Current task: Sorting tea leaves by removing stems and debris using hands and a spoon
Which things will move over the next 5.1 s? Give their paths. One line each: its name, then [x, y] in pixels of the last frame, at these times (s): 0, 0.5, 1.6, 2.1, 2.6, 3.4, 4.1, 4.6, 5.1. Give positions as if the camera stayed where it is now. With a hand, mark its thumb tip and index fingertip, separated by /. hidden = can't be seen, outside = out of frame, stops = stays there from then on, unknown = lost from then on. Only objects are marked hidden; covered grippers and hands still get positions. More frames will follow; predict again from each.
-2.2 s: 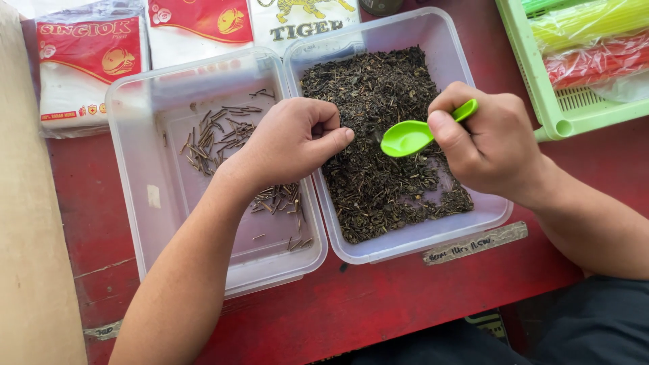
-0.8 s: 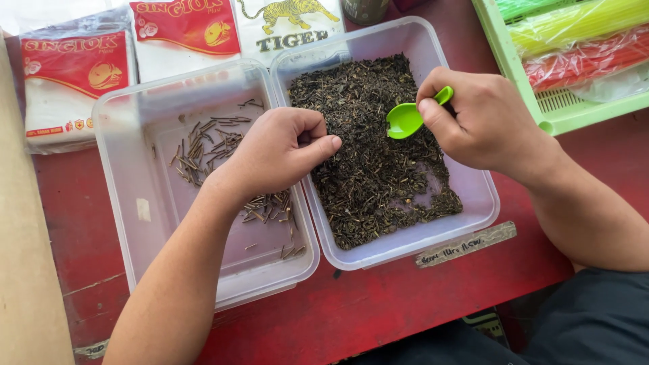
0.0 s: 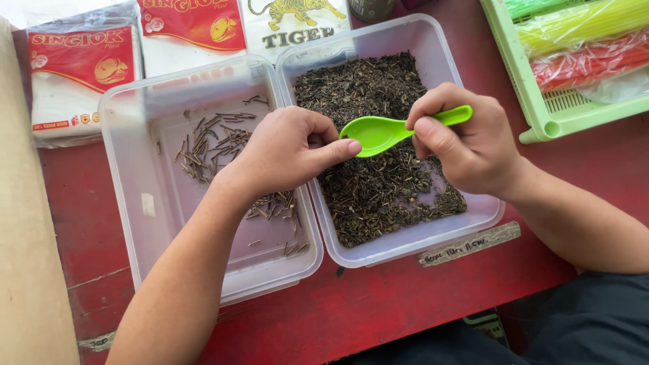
green plastic spoon: [393, 130] [406, 119] [409, 103] [411, 108] [416, 112] [409, 135] [405, 147] [406, 146] [383, 221]
left hand: [359, 148]/[328, 161] [349, 163]/[335, 160] [340, 125]/[325, 156] [336, 142]/[329, 154] [304, 119]/[290, 136] [311, 119]/[287, 133] [305, 134]/[291, 139] [305, 133]/[293, 139] [305, 133]/[295, 137]
right hand: [418, 120]/[410, 125] [433, 119]/[424, 125] [437, 97]/[429, 108] [432, 99]/[429, 111] [443, 95]/[438, 111] [429, 123]/[427, 137] [431, 114]/[419, 137] [439, 110]/[423, 130] [377, 181]/[384, 204]

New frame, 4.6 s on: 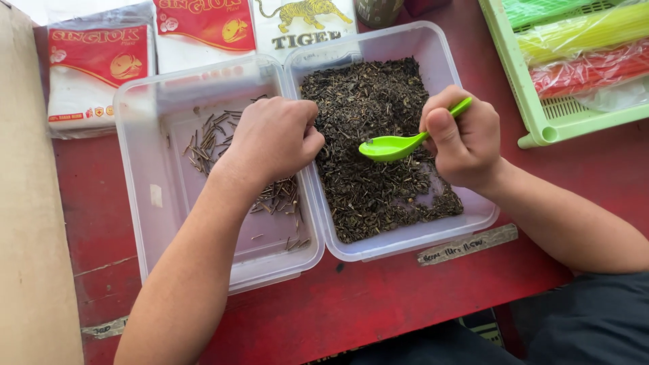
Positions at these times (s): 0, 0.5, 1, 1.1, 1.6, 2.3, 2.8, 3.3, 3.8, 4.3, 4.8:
green plastic spoon: [407, 144] [383, 216] [382, 148] [393, 129] [413, 125] [413, 125] [416, 118] [412, 150] [406, 141] [375, 182] [400, 138]
left hand: [310, 130]/[298, 135] [310, 131]/[301, 134] [311, 128]/[300, 132] [311, 127]/[300, 133] [314, 133]/[275, 152] [315, 154]/[288, 168] [347, 147]/[310, 158] [333, 126]/[325, 132] stops
right hand: [439, 109]/[423, 130] [378, 177]/[384, 200] [405, 107]/[391, 124] [426, 87]/[408, 106] [459, 84]/[440, 103] [458, 85]/[432, 103] [463, 88]/[443, 103] [438, 104]/[429, 123] [429, 103]/[419, 123] [380, 162]/[381, 166] [432, 104]/[423, 119]

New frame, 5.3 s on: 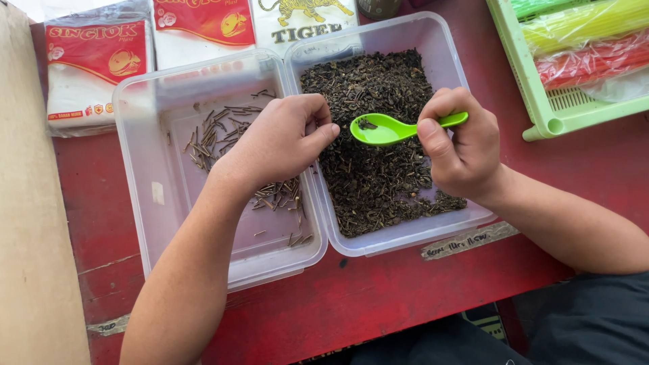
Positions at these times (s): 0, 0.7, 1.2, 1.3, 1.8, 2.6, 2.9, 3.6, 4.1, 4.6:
green plastic spoon: [399, 130] [399, 102] [392, 135] [395, 158] [374, 171] [377, 162] [378, 160] [390, 143] [388, 141] [394, 134]
left hand: [335, 129]/[326, 133] [334, 130]/[324, 134] [334, 128]/[324, 134] [334, 128]/[324, 133] [336, 129]/[325, 136] [339, 141]/[331, 144] [335, 143]/[336, 147] [337, 142]/[335, 135] [338, 141]/[337, 137] [332, 134]/[334, 134]
right hand: [425, 113]/[425, 124] [402, 137]/[402, 130] [418, 165]/[412, 150] [422, 164]/[415, 161] [388, 162]/[386, 167] [401, 177]/[390, 168] [402, 178]/[392, 167] [406, 159]/[405, 151] [404, 157]/[403, 151] [411, 151]/[410, 145]

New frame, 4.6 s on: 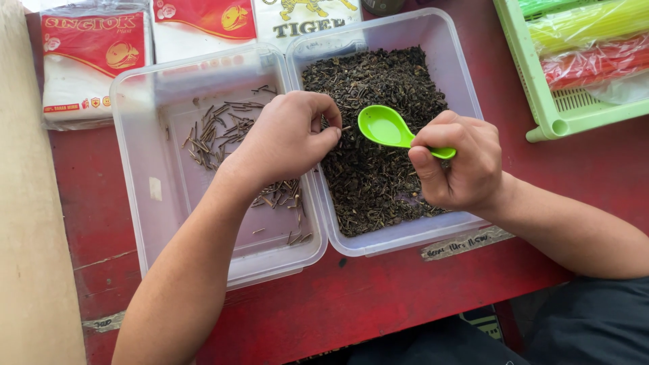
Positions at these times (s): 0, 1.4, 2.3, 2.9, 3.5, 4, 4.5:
green plastic spoon: [399, 133] [404, 86] [408, 92] [400, 107] [400, 116] stops
left hand: [335, 132]/[337, 132] [304, 148]/[292, 155] [366, 101]/[337, 119] [345, 114]/[340, 131] [319, 125]/[326, 139] [340, 137]/[336, 141] [327, 133]/[321, 140]
right hand: [416, 151]/[414, 144] [424, 105]/[422, 92] [454, 108]/[441, 95] [430, 138]/[425, 118] [427, 143]/[422, 127] [431, 148]/[425, 129] [433, 149]/[423, 128]

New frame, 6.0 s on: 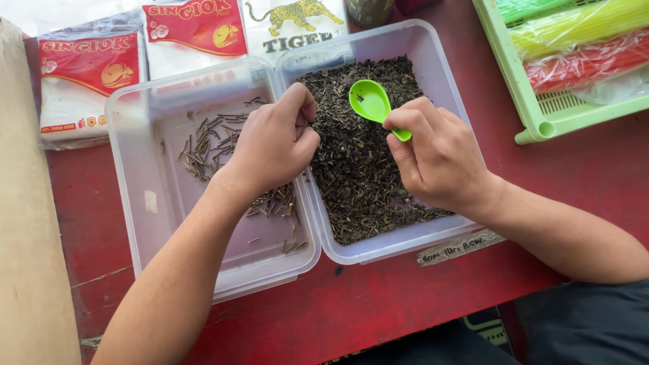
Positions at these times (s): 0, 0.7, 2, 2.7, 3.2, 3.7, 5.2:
green plastic spoon: [378, 109] [377, 110] [372, 125] [373, 120] [380, 94] [379, 84] [371, 76]
left hand: [306, 133]/[308, 119] [325, 119]/[314, 119] [330, 126]/[332, 129] [323, 123]/[331, 124] [319, 142]/[325, 138] [318, 151]/[321, 145] [300, 129]/[298, 122]
right hand: [392, 135]/[389, 125] [391, 134]/[389, 128] [392, 155]/[390, 145] [393, 150]/[392, 139] [399, 115]/[392, 103] [398, 111]/[382, 94] [401, 103]/[382, 77]

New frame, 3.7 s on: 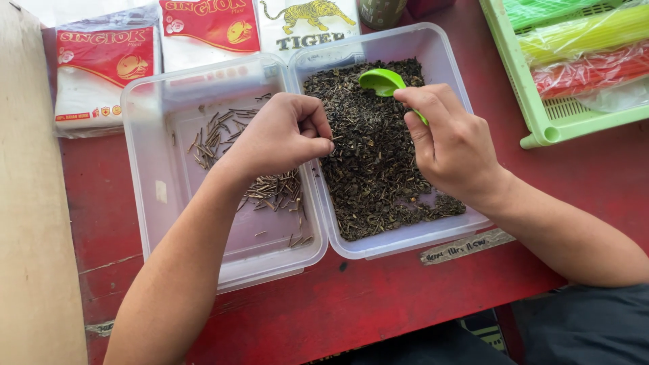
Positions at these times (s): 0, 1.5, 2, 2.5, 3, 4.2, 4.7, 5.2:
green plastic spoon: [391, 84] [384, 77] [386, 81] [377, 87] [381, 107] [376, 97] [393, 104] [403, 104]
left hand: [328, 148]/[331, 142] [311, 126]/[309, 119] [310, 127]/[309, 121] [310, 128]/[309, 121] [309, 126]/[310, 118] [309, 126]/[326, 87] [311, 125]/[321, 80] [312, 127]/[322, 89]
right hand: [409, 110]/[394, 94] [412, 103]/[394, 77] [405, 109]/[396, 89] [397, 112]/[384, 95] [402, 134]/[387, 123] [395, 119]/[382, 103] [426, 114]/[412, 103] [439, 124]/[425, 110]

